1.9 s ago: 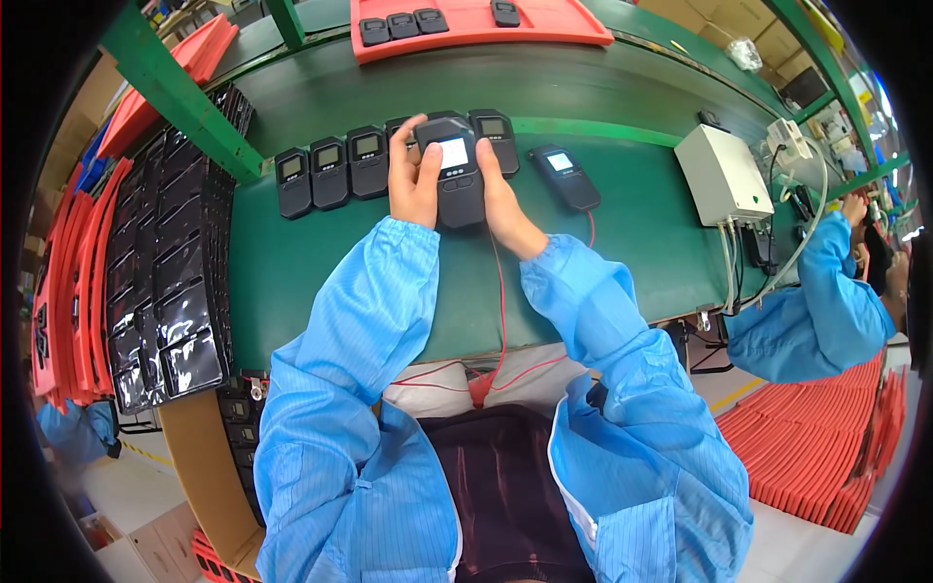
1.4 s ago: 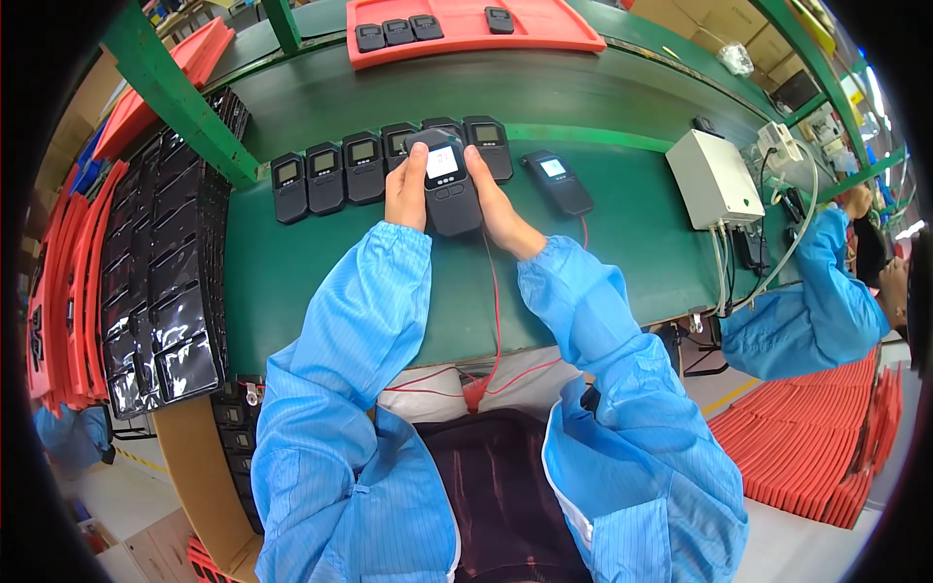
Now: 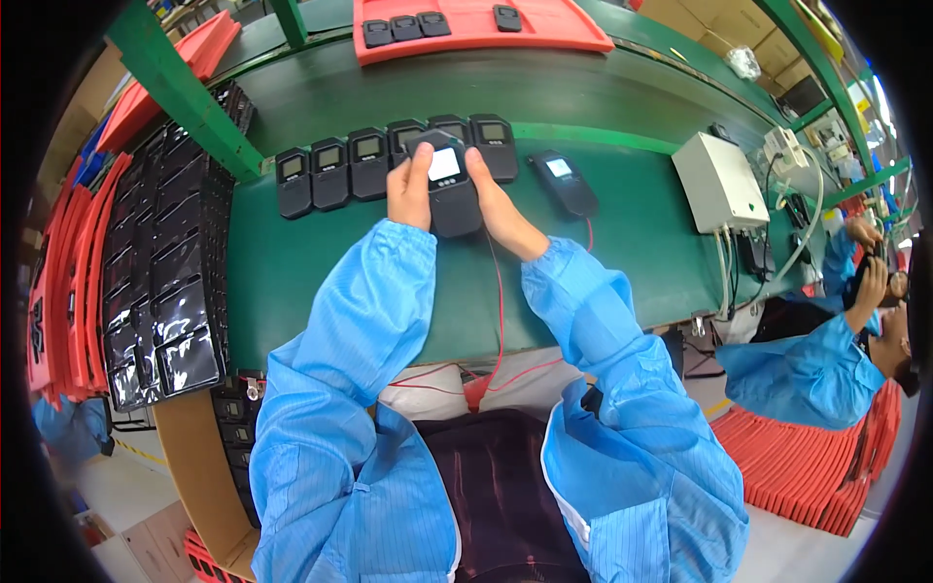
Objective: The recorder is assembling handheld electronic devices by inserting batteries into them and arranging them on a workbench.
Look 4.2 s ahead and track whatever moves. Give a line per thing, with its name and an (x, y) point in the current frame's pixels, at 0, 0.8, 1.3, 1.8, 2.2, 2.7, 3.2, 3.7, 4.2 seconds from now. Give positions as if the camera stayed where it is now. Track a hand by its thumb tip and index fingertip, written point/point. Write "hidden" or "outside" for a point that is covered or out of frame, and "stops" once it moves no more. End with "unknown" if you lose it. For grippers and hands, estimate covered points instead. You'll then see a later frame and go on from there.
black handheld device: (449, 182) (458, 181) (452, 184) (462, 159) (588, 130) (621, 94) stops
left hand: (421, 149)/(445, 158) (414, 133)/(441, 155) (425, 138)/(449, 162) (405, 142)/(426, 152) (504, 206)/(507, 170) (499, 207)/(501, 184) unknown
right hand: (477, 150)/(434, 167) (484, 142)/(436, 173) (485, 144)/(441, 173) (473, 154)/(476, 140) (599, 131)/(586, 130) (553, 136)/(560, 121) (476, 173)/(480, 157) (482, 176)/(487, 149) (494, 163)/(501, 142)

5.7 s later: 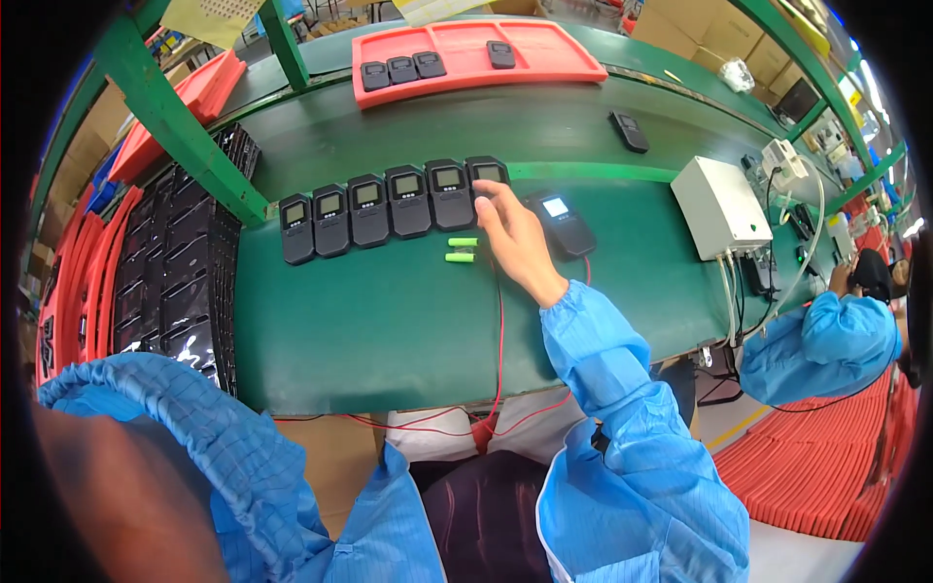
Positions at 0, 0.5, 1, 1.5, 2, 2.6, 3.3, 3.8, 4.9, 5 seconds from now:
right hand: (482, 207)/(481, 188) (462, 237)/(464, 236) (454, 246)/(460, 243) (451, 246)/(457, 245) (450, 246)/(456, 246) (455, 246)/(460, 244) (467, 243)/(466, 228) (465, 239)/(465, 220) (476, 214)/(473, 222) (478, 214)/(473, 221)

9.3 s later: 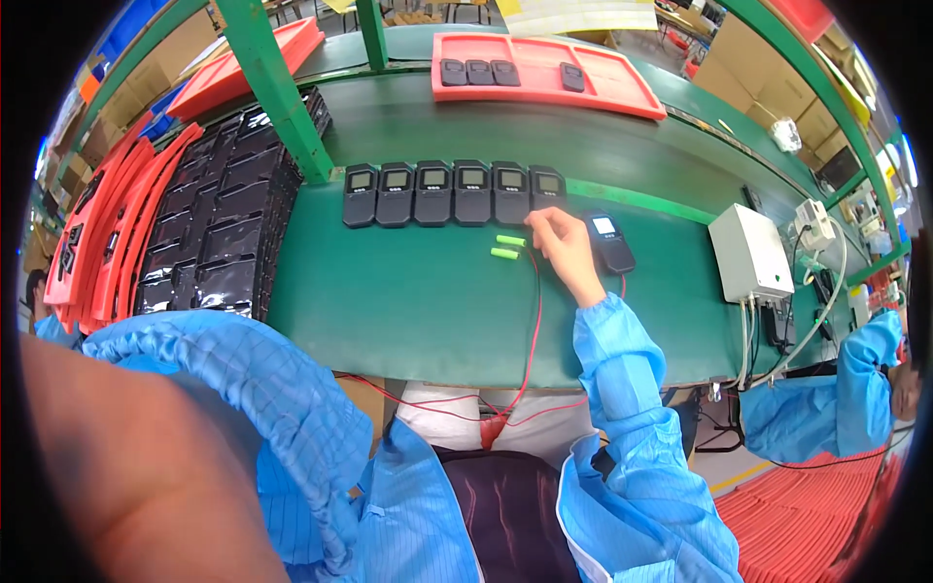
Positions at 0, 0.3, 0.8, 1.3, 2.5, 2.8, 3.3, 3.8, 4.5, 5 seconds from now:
black handheld device: (611, 240) (611, 240) (611, 240) (611, 240) (627, 223) (624, 221) (598, 223) (570, 223) (636, 217) (656, 186)
black handheld device: (548, 189) (548, 189) (548, 189) (548, 189) (548, 189) (548, 189) (548, 189) (548, 189) (548, 189) (564, 215)
right hand: (532, 216)/(526, 223) (531, 215)/(524, 222) (528, 224)/(521, 229) (526, 225)/(520, 230) (599, 234)/(635, 212) (587, 231)/(625, 207) (566, 241)/(606, 208) (537, 242)/(572, 210) (594, 231)/(634, 210) (640, 183)/(668, 178)

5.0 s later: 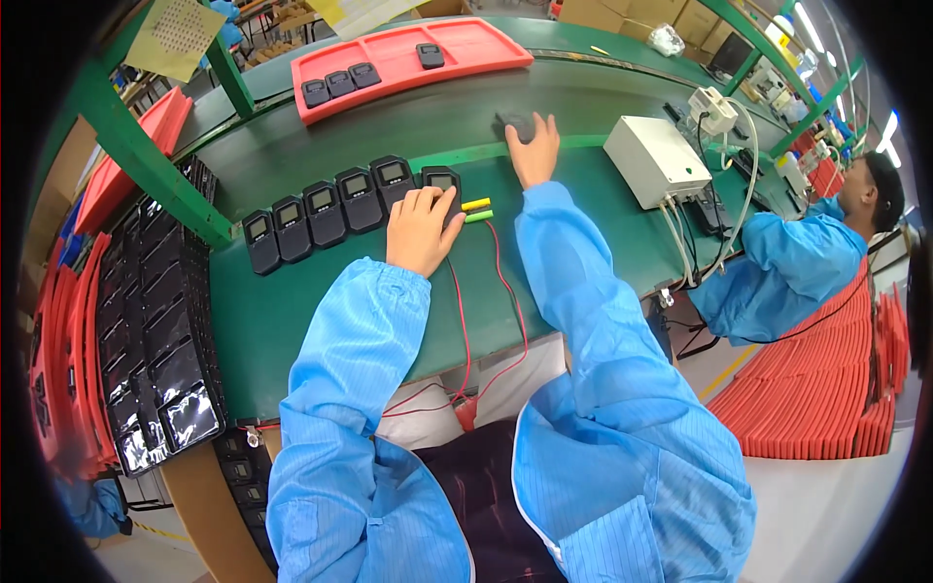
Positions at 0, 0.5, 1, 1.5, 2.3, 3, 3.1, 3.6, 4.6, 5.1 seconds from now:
black handheld device: (442, 189) (435, 196) (436, 208) (433, 198) (397, 180) (430, 178) (429, 178) (442, 178) (460, 163) (454, 176)
black handheld device: (394, 182) (394, 182) (394, 182) (394, 182) (394, 182) (394, 182) (394, 182) (384, 186) (388, 197) (358, 219)
yellow and green battery pair with red wire: (477, 210) (477, 210) (470, 211) (458, 168) (420, 190) hidden hidden hidden hidden hidden
left hand: (458, 218)/(448, 195) (454, 226)/(437, 195) (450, 229)/(439, 194) (441, 207)/(415, 176) (423, 207)/(380, 151) (422, 198)/(406, 155) (419, 201)/(406, 162) (401, 214)/(384, 189) (378, 219)/(370, 189) (382, 240)/(367, 208)
right hand: (510, 131)/(536, 115) (493, 154)/(501, 140) (476, 214)/(477, 194) (470, 162)/(461, 152) (429, 212)/(434, 165) (427, 210)/(433, 170) (427, 213)/(429, 175) (450, 182)/(443, 170) (462, 173)/(465, 149) (464, 184)/(470, 147)

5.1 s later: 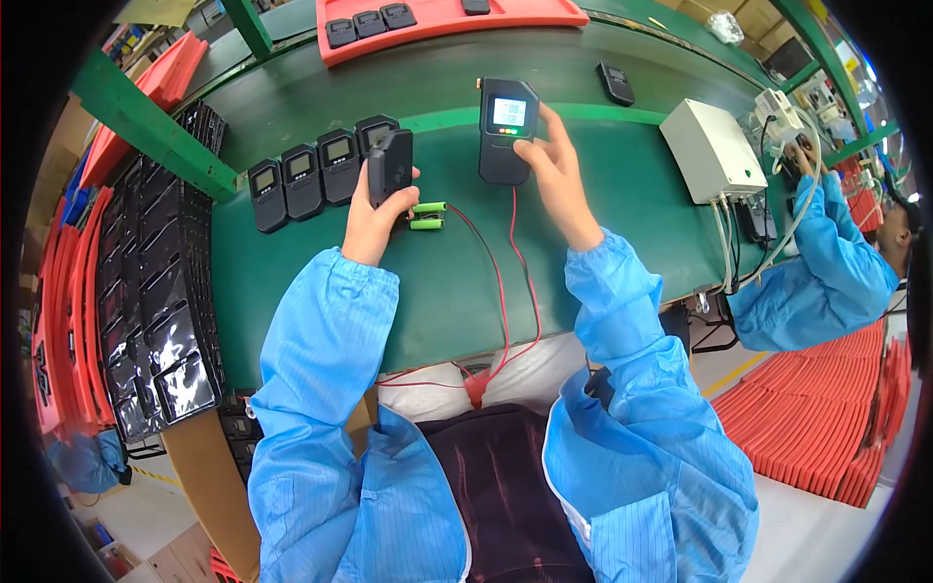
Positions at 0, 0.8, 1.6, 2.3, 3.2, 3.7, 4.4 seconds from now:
black handheld device: (506, 131) (500, 152) (499, 163) stops
black handheld device: (389, 168) (395, 181) (346, 180) (358, 174) (407, 159) (398, 210) (602, 166)
green battery pair with red wire: (427, 216) hidden (380, 180) (399, 197) hidden hidden hidden
left hand: (414, 194)/(400, 155) (417, 201)/(393, 154) (384, 173)/(350, 142) (392, 171)/(368, 144) (404, 187)/(374, 152) (246, 476)/(245, 461) (322, 464)/(315, 445)
right hand: (517, 143)/(528, 101) (506, 145)/(513, 125) (399, 189)/(386, 181) (402, 214)/(410, 183) (407, 192)/(429, 197) (416, 211)/(447, 214) (609, 159)/(602, 150)

